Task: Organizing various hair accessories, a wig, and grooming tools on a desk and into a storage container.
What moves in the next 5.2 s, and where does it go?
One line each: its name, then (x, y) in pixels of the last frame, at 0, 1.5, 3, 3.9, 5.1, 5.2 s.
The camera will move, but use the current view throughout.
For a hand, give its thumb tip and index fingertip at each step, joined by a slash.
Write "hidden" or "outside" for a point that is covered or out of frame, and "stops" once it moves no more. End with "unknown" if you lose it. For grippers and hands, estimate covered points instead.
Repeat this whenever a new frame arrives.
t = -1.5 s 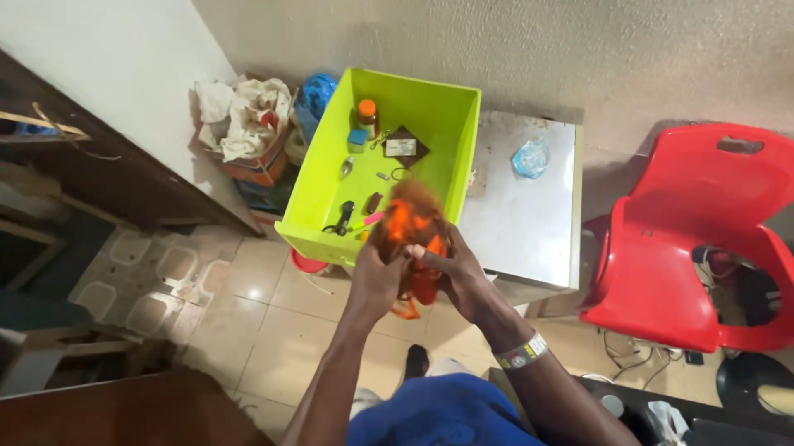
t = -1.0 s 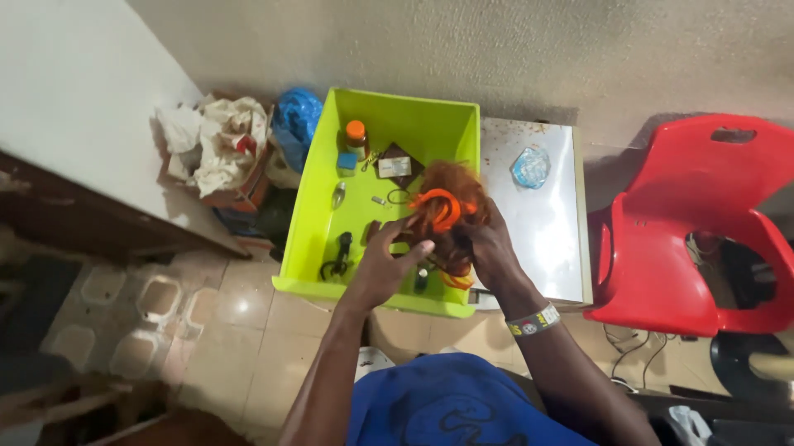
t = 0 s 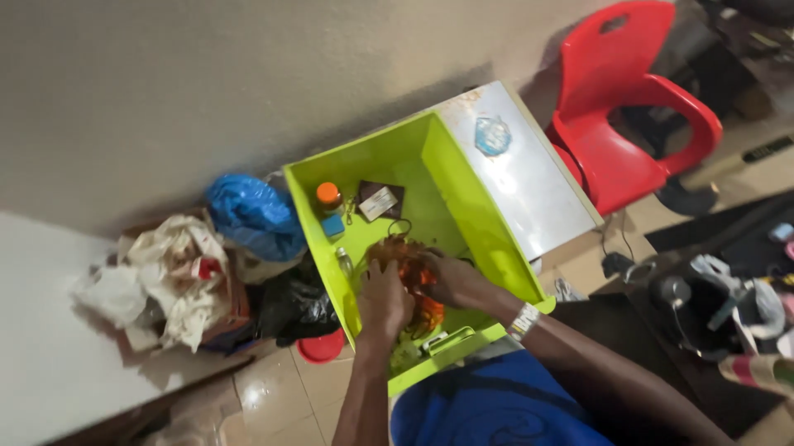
copper makeup tube: hidden hidden (751, 276) (751, 276) (713, 256) (710, 254)
left hand: (404, 291)/(393, 261) outside outside outside outside outside
right hand: (417, 290)/(416, 257) outside outside outside (717, 260)/(709, 260) (725, 255)/(718, 256)

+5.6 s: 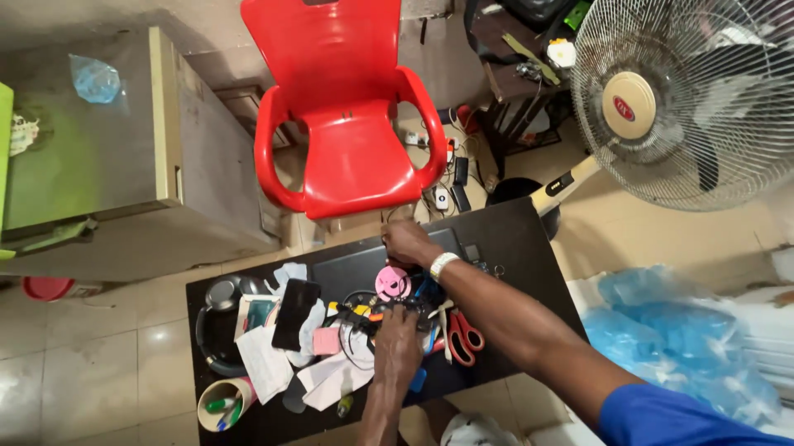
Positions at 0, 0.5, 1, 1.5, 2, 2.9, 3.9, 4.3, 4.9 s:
tangled black cable bundle: (407, 307) (430, 314) (422, 325) (420, 327) (427, 338) (399, 339) (403, 333) (400, 345) (348, 432)
blue hand mirror: (418, 305) (418, 305) (418, 305) (418, 305) (418, 305) (427, 334) (424, 325) (426, 322) (395, 328)
cream toothbrush: hidden hidden hidden (443, 325) (450, 335) (475, 325) (438, 307) (437, 313) (411, 337)
copper makeup tube: (386, 229) (403, 273) stops
left hand: (411, 334)/(415, 317) (415, 332)/(415, 319) (411, 334)/(409, 328) (402, 337)/(403, 334) (416, 344)/(417, 340) (377, 342)/(382, 342) (379, 367)/(385, 360) (379, 380)/(386, 374) (332, 440)/(335, 431)
right hand: (387, 240)/(387, 239) (453, 318)/(431, 296) (460, 331)/(442, 311) (463, 320)/(447, 311) (461, 307)/(458, 299) (476, 298)/(453, 291) (436, 321)/(436, 288) (433, 327)/(439, 294) (369, 421)/(342, 378)

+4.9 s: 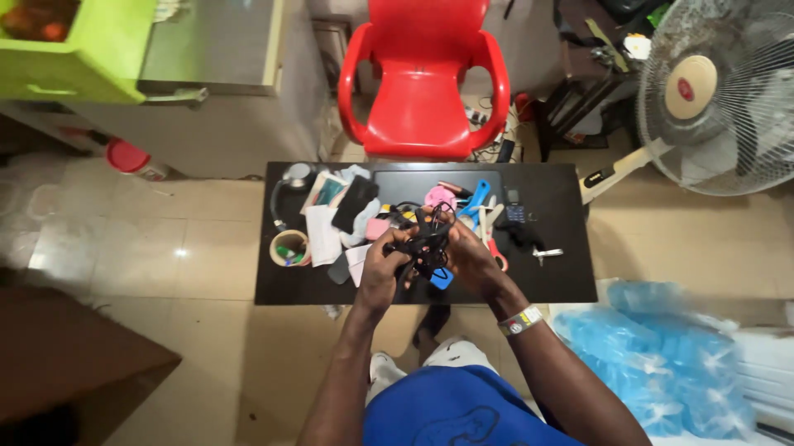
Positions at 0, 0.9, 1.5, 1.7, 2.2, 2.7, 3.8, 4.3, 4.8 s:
tangled black cable bundle: (426, 245) (255, 298) (139, 262) (108, 240) (52, 160) outside outside outside outside
left hand: (407, 255)/(411, 248) (202, 329)/(199, 320) (63, 291)/(62, 283) (19, 257)/(22, 248) outside outside outside outside outside
right hand: (454, 229)/(426, 211) (215, 303)/(215, 294) (55, 239)/(69, 243) (13, 205)/(29, 214) outside outside outside outside outside

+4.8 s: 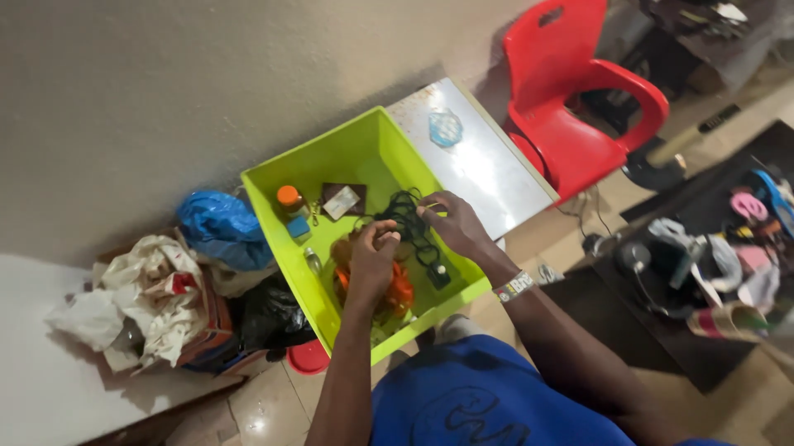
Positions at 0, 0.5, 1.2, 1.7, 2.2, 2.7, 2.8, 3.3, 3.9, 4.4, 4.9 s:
small greenish bottle with silver cap: hidden hidden (793, 339) (793, 339) (793, 339) (793, 339) (793, 339) hidden hidden outside outside
left hand: (397, 237)/(395, 227) (485, 296)/(487, 283) (715, 389)/(715, 377) outside outside outside outside outside outside outside outside
right hand: (422, 212)/(422, 205) (501, 283)/(498, 278) (710, 376)/(689, 368) outside outside outside outside outside outside outside outside

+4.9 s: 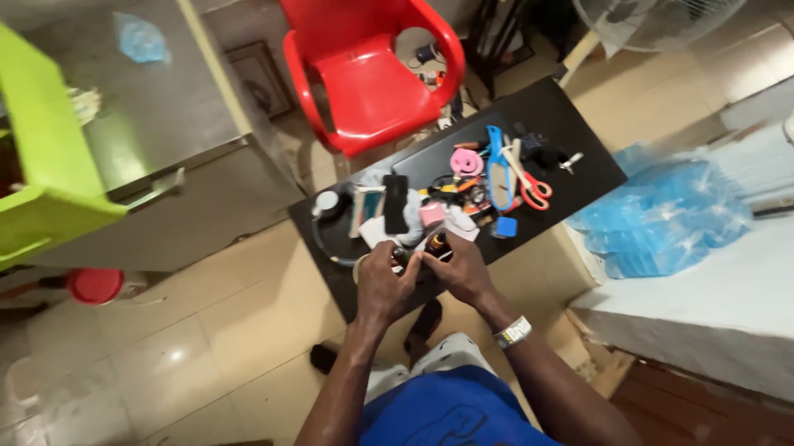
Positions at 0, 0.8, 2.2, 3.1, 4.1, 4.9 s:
small dark bottle with gold cap: (438, 243) (140, 300) outside hidden hidden hidden
small greenish bottle with silver cap: (399, 256) (119, 319) outside hidden hidden hidden
left hand: (421, 257)/(400, 260) (94, 333)/(98, 323) outside outside (34, 195)/(42, 196) (25, 174)/(44, 175)
right hand: (421, 254)/(430, 248) (138, 319)/(145, 311) outside outside outside outside

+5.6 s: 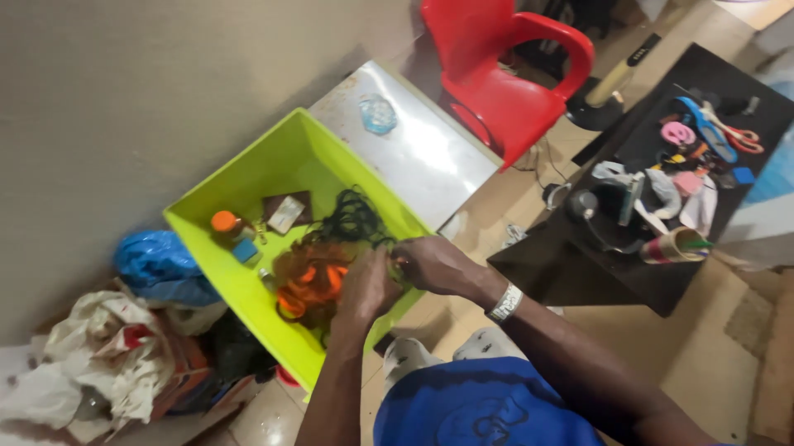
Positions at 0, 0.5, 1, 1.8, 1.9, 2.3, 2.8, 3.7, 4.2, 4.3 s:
small pink box: (686, 183) (686, 183) (686, 183) (686, 183) (686, 183) (686, 183) (690, 194) (731, 181) (762, 173) (766, 175)
folded white paper: (700, 207) (700, 207) (700, 207) (700, 207) (700, 207) (702, 218) (664, 229) (714, 215) (730, 198) (743, 194)
left hand: (390, 276)/(388, 260) (566, 268)/(554, 256) (728, 322)/(718, 302) (789, 235)/(778, 223) (784, 225)/(772, 214) (729, 210)/(721, 191) (695, 199)/(688, 182) (758, 180)/(725, 170) (789, 176)/(767, 162) outside/(772, 166)
right hand: (400, 269)/(400, 263) (577, 265)/(573, 260) (757, 309)/(745, 305) outside/(793, 237) outside/(786, 232) (746, 213)/(747, 212) (710, 212)/(719, 205) (763, 190)/(734, 185) (793, 170)/(766, 165) outside/(780, 155)

